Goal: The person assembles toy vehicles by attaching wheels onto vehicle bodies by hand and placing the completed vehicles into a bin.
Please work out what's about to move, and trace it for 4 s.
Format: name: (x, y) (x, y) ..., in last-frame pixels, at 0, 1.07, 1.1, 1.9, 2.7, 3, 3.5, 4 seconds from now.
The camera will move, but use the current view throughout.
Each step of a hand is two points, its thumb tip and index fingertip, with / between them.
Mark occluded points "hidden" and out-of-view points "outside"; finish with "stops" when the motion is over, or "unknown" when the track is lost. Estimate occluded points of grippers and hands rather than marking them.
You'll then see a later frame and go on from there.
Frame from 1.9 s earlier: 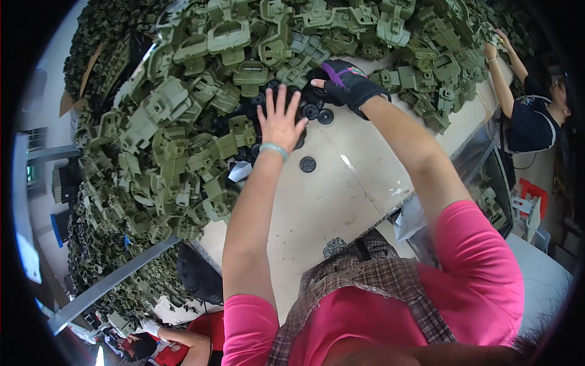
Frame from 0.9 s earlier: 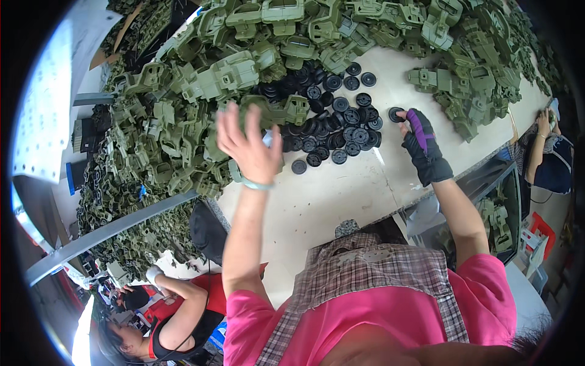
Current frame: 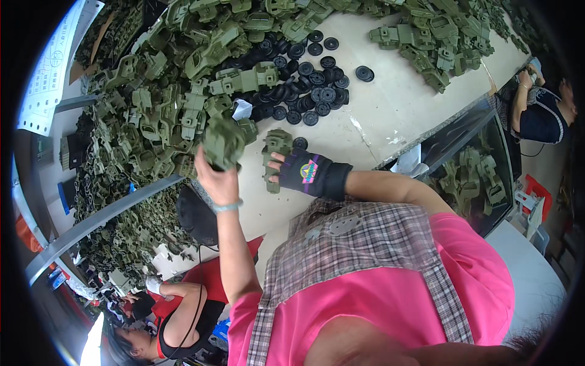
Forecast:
green toy vehicle body: (222, 142) (278, 178) (279, 178) (273, 161) (333, 164) (331, 160) (327, 160) (324, 162)
green toy vehicle body: (276, 157) (251, 157) stops
black toy wheel: (300, 144) hidden hidden hidden (361, 133) (363, 138) (340, 156) (339, 162)
left hand: (229, 152)/(202, 141) (279, 196)/(271, 177) (281, 196)/(273, 176) (280, 175)/(268, 161) (319, 168)/(329, 153) (320, 167)/(325, 142) (318, 167)/(318, 147) (321, 168)/(314, 150)
right hand: (288, 180)/(276, 174) (298, 161)/(291, 156) (301, 159)/(294, 155) (312, 150)/(303, 145) (368, 138)/(364, 128) (367, 147)/(361, 131) (349, 158)/(331, 146) (333, 151)/(328, 139)

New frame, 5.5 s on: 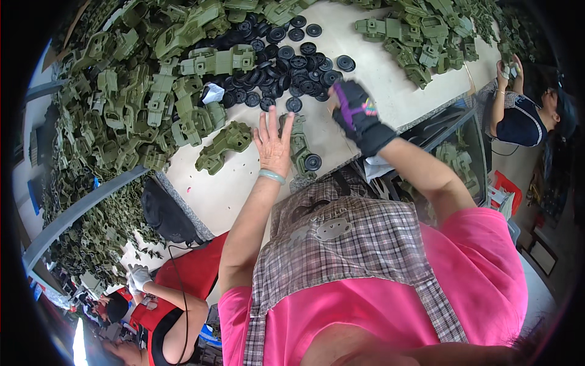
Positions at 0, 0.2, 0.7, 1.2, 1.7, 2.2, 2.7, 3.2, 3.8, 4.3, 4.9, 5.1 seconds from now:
green toy vehicle body: (298, 146) (297, 137) (298, 138) (301, 144) (301, 145) (308, 158) (305, 157) (302, 156) (304, 139) (297, 145) (306, 144) (305, 143)
black toy wheel: (313, 162) (316, 161) (318, 161) (318, 171) (319, 171) (321, 172) (304, 175) (285, 178) hidden hidden hidden hidden
black toy wheel: (293, 104) (293, 104) (293, 104) (293, 104) (293, 104) (293, 104) (293, 104) (293, 104) (293, 104) (302, 102) (322, 133) (322, 133)
left hand: (281, 143)/(291, 115) (308, 143)/(272, 123) (313, 146)/(276, 126) (315, 156)/(278, 132) (315, 155)/(278, 131) (317, 156)/(291, 139) (321, 160)/(298, 141) (294, 154)/(301, 140) (304, 162)/(290, 133) (295, 165)/(282, 140) (302, 156)/(296, 136) (301, 155)/(295, 135)
right hand: (333, 105)/(333, 95) (339, 83)/(336, 69) (309, 132)/(299, 109) (309, 136)/(299, 115) (310, 139)/(301, 117) (282, 140)/(273, 133) (268, 124)/(269, 118) (299, 106)/(295, 101) (307, 105)/(304, 92) (309, 104)/(299, 97) (323, 130)/(319, 121) (319, 128)/(318, 123)

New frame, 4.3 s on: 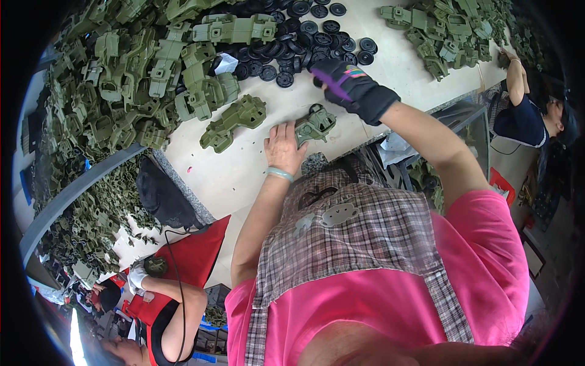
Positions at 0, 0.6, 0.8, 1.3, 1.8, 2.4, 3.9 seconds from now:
green toy vehicle body: (309, 126) (318, 125) (318, 124) (317, 124) (318, 126) (321, 127) (320, 120)
black toy wheel: (319, 81) (340, 114) (340, 114) (338, 112) hidden hidden (338, 151)
left hand: (306, 147)/(293, 120) (313, 137)/(308, 117) (312, 136)/(307, 115) (310, 136)/(308, 114) (309, 136)/(308, 114) (309, 136)/(312, 108) (337, 134)/(300, 106)
right hand: (326, 84)/(315, 76) (340, 111)/(336, 102) (337, 109)/(334, 104) (338, 111)/(336, 103) (319, 112)/(316, 105) (330, 107)/(332, 97) (324, 106)/(311, 87)

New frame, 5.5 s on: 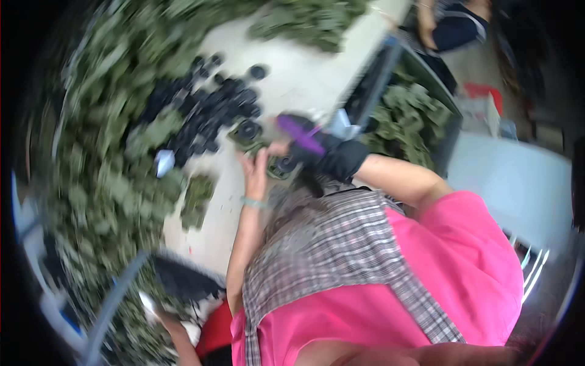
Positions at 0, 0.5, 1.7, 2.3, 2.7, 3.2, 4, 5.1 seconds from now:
green toy vehicle body: (261, 149) (420, 100) (416, 74) (418, 73) (417, 71) hidden hidden hidden
green toy vehicle body: (197, 201) (197, 201) (197, 201) (197, 201) (197, 201) (197, 201) (208, 185) (262, 145)
black toy wheel: (247, 131) (433, 94) (418, 66) hidden hidden hidden hidden hidden
left hand: (271, 145)/(257, 133) (390, 171)/(399, 117) (336, 174)/(340, 147) (333, 167)/(336, 143) (333, 162)/(336, 140) (301, 136)/(300, 121) (211, 201)/(192, 186) (266, 166)/(244, 137)
right hand: (285, 150)/(282, 129) (429, 126)/(434, 96) (432, 79)/(429, 69) (440, 70)/(441, 66) (427, 81)/(430, 67) (431, 71)/(430, 65) (270, 103)/(270, 95) (297, 110)/(290, 102)

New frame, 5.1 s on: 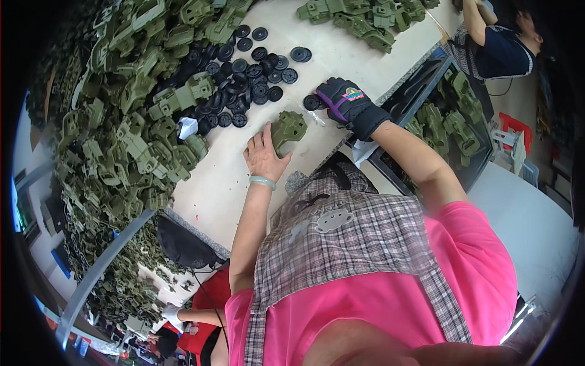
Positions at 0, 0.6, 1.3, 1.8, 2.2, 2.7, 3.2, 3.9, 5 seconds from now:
green toy vehicle body: (286, 133) (285, 134) (293, 146) (291, 147) (294, 154) (295, 156) (294, 156) (293, 137) (295, 141)
black toy wheel: (312, 102) (317, 93) (309, 135) (301, 133) (308, 147) hidden hidden hidden hidden
black toy wheel: hidden (292, 99) (292, 99) (292, 99) (292, 99) (292, 99) (292, 99) (294, 101) (308, 116)
left hand: (286, 154)/(269, 122) (285, 154)/(269, 127) (285, 158)/(285, 138) (283, 162)/(276, 140) (286, 163)/(282, 143) (287, 163)/(282, 147) (288, 164)/(282, 147) (312, 148)/(267, 136) (311, 164)/(287, 126)
right hand: (327, 104)/(321, 94) (323, 101)/(320, 84) (316, 148)/(305, 127) (313, 141)/(296, 123) (320, 150)/(302, 138) (294, 147)/(286, 136) (296, 152)/(284, 138) (297, 107)/(297, 94) (312, 126)/(307, 107)

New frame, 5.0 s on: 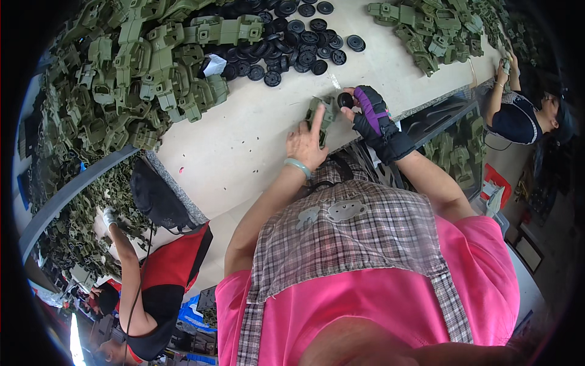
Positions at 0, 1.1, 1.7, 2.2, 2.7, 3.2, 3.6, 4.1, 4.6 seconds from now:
green toy vehicle body: (318, 121) (319, 136) (313, 137) (307, 137) (307, 107) (312, 126) (310, 125) (308, 125) (306, 128)
black toy wheel: (346, 101) hidden hidden (308, 106) (305, 93) (318, 113) (317, 112) hidden hidden
black toy wheel: hidden hidden hidden hidden hidden (335, 82) (342, 88) (322, 122) hidden
left hand: (323, 148)/(315, 103) (326, 143)/(305, 110) (335, 146)/(304, 112) (297, 130)/(316, 127) (299, 135)/(291, 104) (302, 142)/(299, 116) stops
right hand: (345, 112)/(346, 92) (310, 117)/(305, 107) (314, 83)/(319, 79) (324, 99)/(316, 96) (329, 82)/(337, 61) (339, 92)/(335, 80) (348, 101)/(344, 85) (331, 128)/(318, 111) (304, 114)/(302, 103)

